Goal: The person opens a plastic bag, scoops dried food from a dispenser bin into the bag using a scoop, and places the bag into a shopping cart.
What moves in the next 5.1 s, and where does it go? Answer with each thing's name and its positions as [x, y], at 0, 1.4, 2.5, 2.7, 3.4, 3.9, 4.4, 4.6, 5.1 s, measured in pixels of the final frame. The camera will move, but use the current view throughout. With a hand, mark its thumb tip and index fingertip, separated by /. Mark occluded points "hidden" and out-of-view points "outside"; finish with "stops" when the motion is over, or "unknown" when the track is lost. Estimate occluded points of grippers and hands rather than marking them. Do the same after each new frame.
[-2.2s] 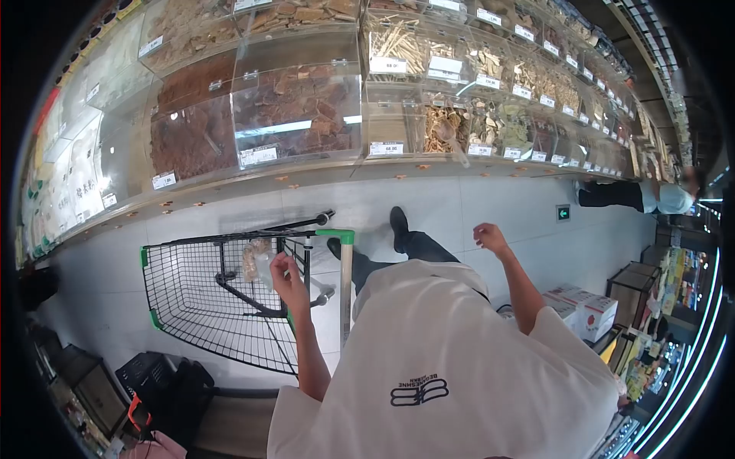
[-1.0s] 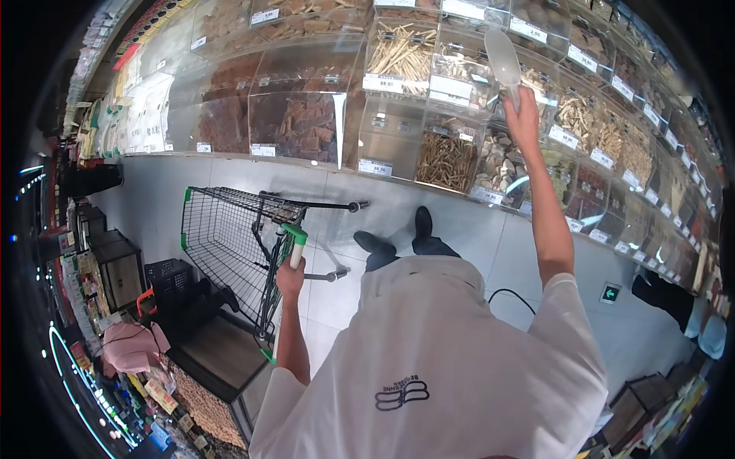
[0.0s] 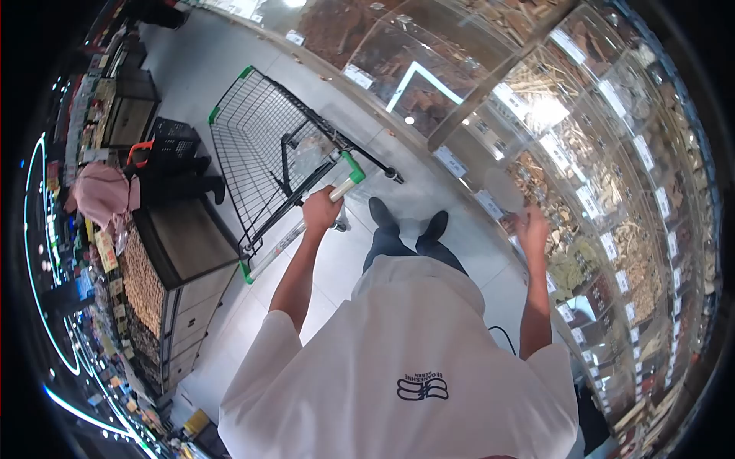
green-trimmed wire shopping cart: [281, 161] [281, 163] [291, 165] [298, 164] [322, 174] stops
translucent plastic scoop: [504, 193] [489, 139] hidden hidden hidden hidden hidden hidden hidden
left hand: [341, 197]/[335, 192] [319, 231]/[316, 227] [340, 274]/[333, 268] [347, 280]/[343, 272] [372, 337]/[362, 325] [404, 421]/[406, 418] [450, 442]/[451, 437] [469, 445]/[469, 441] outside
right hand: [516, 215]/[526, 213] [424, 338]/[425, 339] [391, 357]/[390, 356] [391, 364]/[389, 363] [482, 356]/[481, 357] [479, 341]/[480, 342] [461, 413]/[463, 409] [475, 410]/[476, 406] [553, 416]/[553, 414]

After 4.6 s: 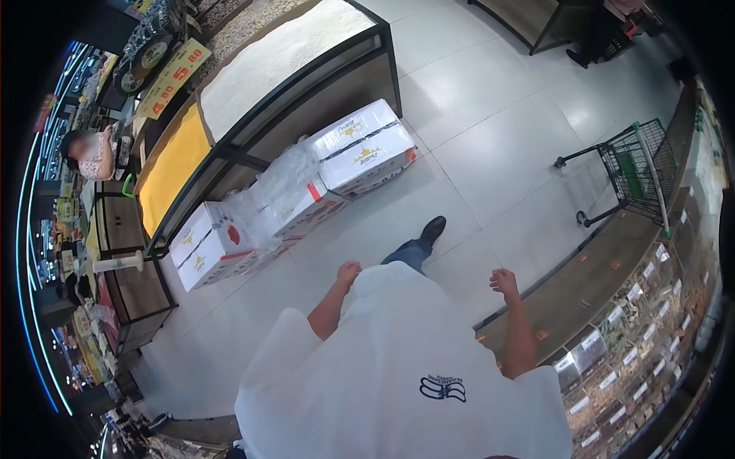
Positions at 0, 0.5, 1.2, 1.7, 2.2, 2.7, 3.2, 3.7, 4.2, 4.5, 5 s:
clear plastic bag: hidden hidden hidden [285, 185] [280, 266] [317, 393] [352, 403] [423, 413] [447, 425] [468, 436] outside
left hand: [359, 265]/[360, 264] [280, 246]/[275, 237] [288, 210]/[289, 198] [292, 224]/[289, 210] [280, 320]/[289, 313] [322, 409]/[333, 420] [366, 397]/[369, 397] [436, 411]/[460, 410] [469, 430]/[495, 430] [490, 425]/[495, 419] outside
right hand: [494, 271]/[492, 272] [405, 387]/[402, 386] [339, 395]/[342, 395] [318, 398]/[318, 396] [312, 324]/[317, 318] [334, 404]/[343, 400] [353, 417]/[360, 409] [408, 428]/[422, 423] [429, 440]/[442, 436] [444, 450]/[456, 445] outside/[459, 458]

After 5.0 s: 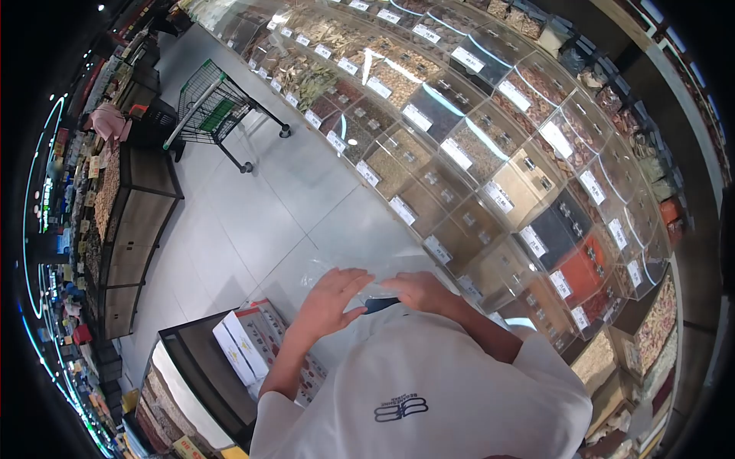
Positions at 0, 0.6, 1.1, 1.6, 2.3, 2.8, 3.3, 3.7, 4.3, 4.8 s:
clear plastic bag: [362, 281] [367, 307] [372, 278] [373, 233] [433, 262] [437, 291] [437, 303] [410, 281] [376, 175] [388, 194]
clear hinged bin lid with price label: [626, 224] [626, 224] [626, 224] [626, 224] [626, 224] [626, 224] [626, 224] [626, 224] [633, 225] [658, 196]
left hand: [357, 305]/[365, 277] [329, 310]/[328, 303] [356, 287]/[358, 273] [368, 258]/[369, 252] [410, 272]/[404, 259] [411, 312]/[401, 297] [394, 319]/[389, 305] [355, 300]/[353, 283] [318, 178]/[343, 179] [356, 200]/[359, 205]
right hand: [402, 296]/[387, 286] [419, 300]/[409, 288] [410, 285]/[406, 276] [461, 287]/[470, 273] [533, 336]/[540, 326] [569, 331]/[586, 326] [608, 285]/[622, 277] [605, 231]/[605, 228] [627, 250]/[619, 250] [683, 202]/[675, 217]

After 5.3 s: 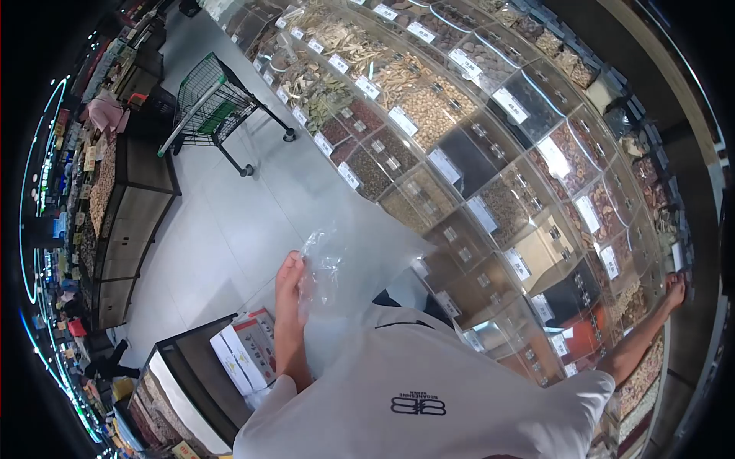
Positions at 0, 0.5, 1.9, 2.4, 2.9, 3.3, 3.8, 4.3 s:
translucent plastic scoop: hidden hidden hidden [278, 38] [342, 97] [440, 230] [489, 242] [533, 309]
clear plastic bag: [354, 252] [275, 179] [282, 176] [237, 146] [242, 139] [306, 136] [431, 294] [506, 312]
left hand: [299, 256]/[303, 261] [227, 178]/[240, 171] [266, 178]/[263, 180] [223, 157]/[222, 161] [244, 133]/[239, 136] [312, 173]/[303, 174] [448, 273]/[440, 280] [498, 308]/[495, 313]
right hand: [683, 273]/[679, 272] [457, 161]/[474, 144] [392, 186]/[392, 182] [282, 51]/[289, 44] [341, 120]/[351, 116] [428, 264]/[435, 268] [454, 290]/[459, 280] [512, 344]/[516, 335]

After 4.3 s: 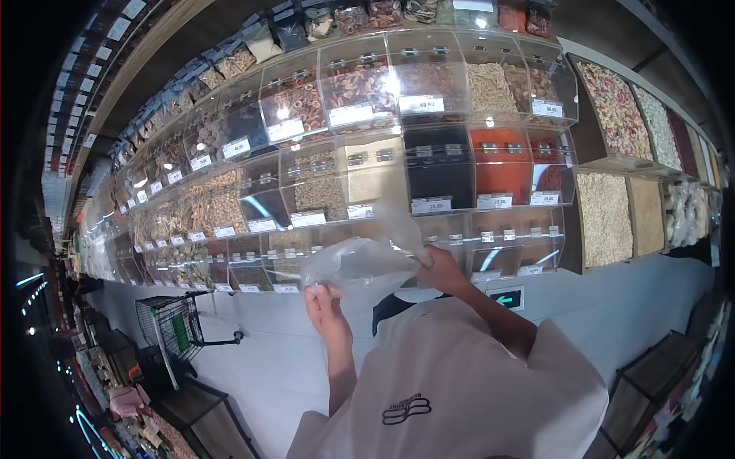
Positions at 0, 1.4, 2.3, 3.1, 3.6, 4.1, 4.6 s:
translucent plastic scoop: [401, 227] [490, 90] [538, 114] [638, 281] [613, 253] [557, 228] [534, 94]
clear plastic bag: [356, 270] [465, 243] [500, 231] [561, 256] [552, 254] [541, 247] [498, 240]
left hand: [318, 288]/[326, 291] [424, 271]/[426, 267] [458, 251]/[460, 245] [514, 296]/[511, 281] [511, 288]/[507, 270] [496, 262]/[496, 250] [431, 240]/[425, 218]
right hand: [419, 270]/[420, 258] [490, 93]/[493, 91] [575, 135]/[567, 121] [668, 222]/[658, 209] [651, 229]/[636, 206] [596, 221]/[588, 207] [562, 99]/[557, 94]

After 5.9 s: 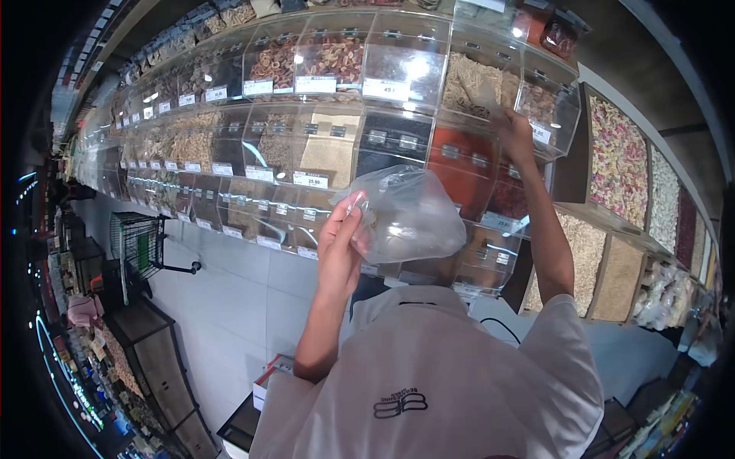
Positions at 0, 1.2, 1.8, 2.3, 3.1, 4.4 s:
translucent plastic scoop: [489, 98] [502, 97] [481, 80] [473, 101] [480, 143] [483, 121]
left hand: [355, 210]/[363, 192] [353, 209]/[355, 202] [339, 215]/[343, 212] [342, 210]/[348, 204] [349, 216]/[356, 198] [336, 217]/[341, 200]
right hand: [493, 117]/[493, 109] [543, 129]/[535, 108] [492, 98]/[493, 94] [484, 111]/[481, 96] [528, 183]/[517, 153] [495, 124]/[494, 121]

